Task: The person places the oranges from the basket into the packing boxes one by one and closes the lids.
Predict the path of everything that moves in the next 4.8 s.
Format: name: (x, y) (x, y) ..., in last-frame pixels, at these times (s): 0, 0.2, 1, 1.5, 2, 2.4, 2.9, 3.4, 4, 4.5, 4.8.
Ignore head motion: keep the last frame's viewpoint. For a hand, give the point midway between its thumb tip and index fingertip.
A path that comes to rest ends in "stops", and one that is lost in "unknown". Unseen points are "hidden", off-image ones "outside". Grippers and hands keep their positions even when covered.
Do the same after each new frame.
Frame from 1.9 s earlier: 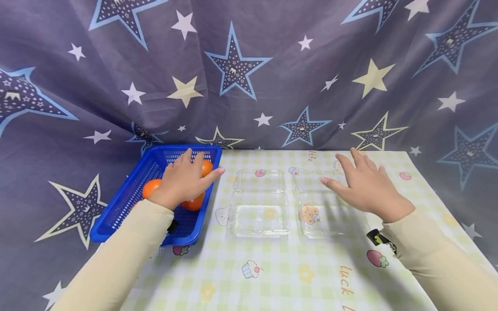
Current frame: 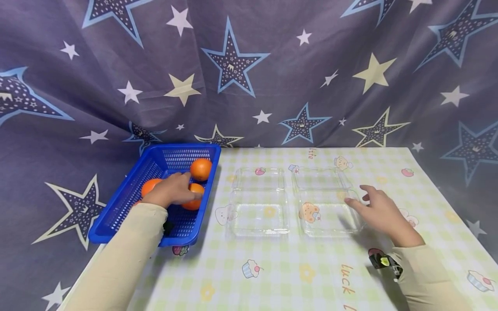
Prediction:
orange: (192, 197) (192, 197) (192, 198) (190, 198) (189, 196) (187, 190) (188, 182) (193, 177) (202, 175) (211, 176) (221, 180)
left hand: (192, 184) (192, 190) (191, 197) (188, 196) (187, 195) (185, 189) (185, 181) (191, 177) (198, 175) (210, 177) (220, 181)
right hand: (345, 190) (346, 194) (349, 199) stops

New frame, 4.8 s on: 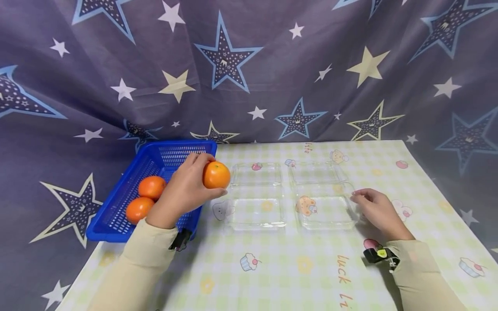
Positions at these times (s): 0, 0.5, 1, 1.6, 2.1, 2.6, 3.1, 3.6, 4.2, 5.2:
orange: (216, 176) (231, 179) (244, 180) (262, 181) (284, 184) (303, 189) (315, 192) (327, 196) (337, 203) (339, 207)
left hand: (215, 177) (230, 179) (243, 181) (260, 182) (281, 185) (298, 190) (311, 193) (321, 197) (329, 203) (331, 205)
right hand: (344, 192) (347, 192) (349, 194) (350, 196) stops

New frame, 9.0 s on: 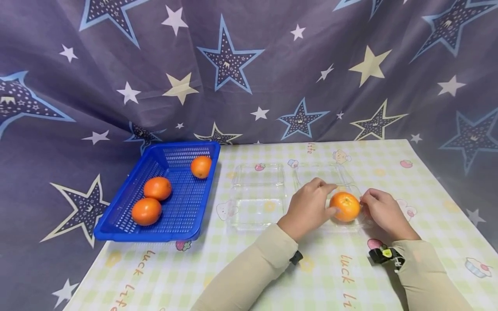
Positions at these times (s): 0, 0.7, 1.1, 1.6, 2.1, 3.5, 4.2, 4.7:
left hand: (330, 197) (309, 186) (291, 178) (264, 168) (236, 158) (204, 152) (201, 154) (200, 156)

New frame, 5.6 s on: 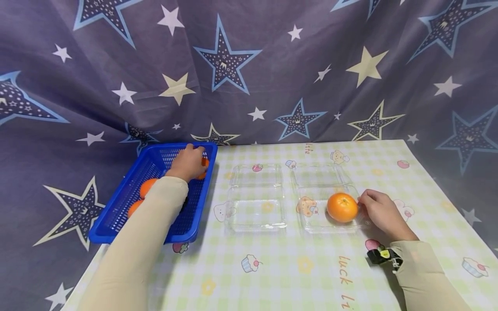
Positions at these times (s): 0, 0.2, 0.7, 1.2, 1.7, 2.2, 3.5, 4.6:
orange: (201, 168) (201, 167) (202, 165) (203, 165) (203, 166) (202, 170) (200, 181) (195, 184)
left hand: (200, 158) (200, 159) (197, 164) (198, 167) (196, 169) (196, 174) (193, 187) (188, 188)

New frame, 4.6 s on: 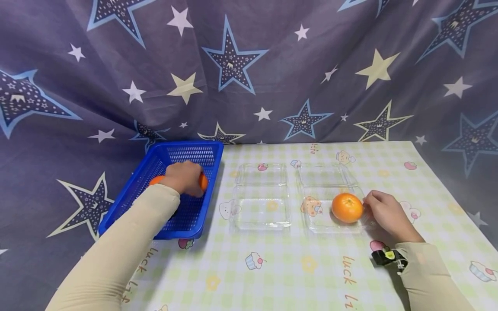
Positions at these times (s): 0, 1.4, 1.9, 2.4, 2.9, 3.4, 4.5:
orange: (201, 181) (195, 159) (204, 161) (215, 161) (223, 160) (240, 160) (274, 170)
left hand: (193, 186) (191, 161) (201, 163) (213, 162) (222, 161) (238, 160) (269, 170)

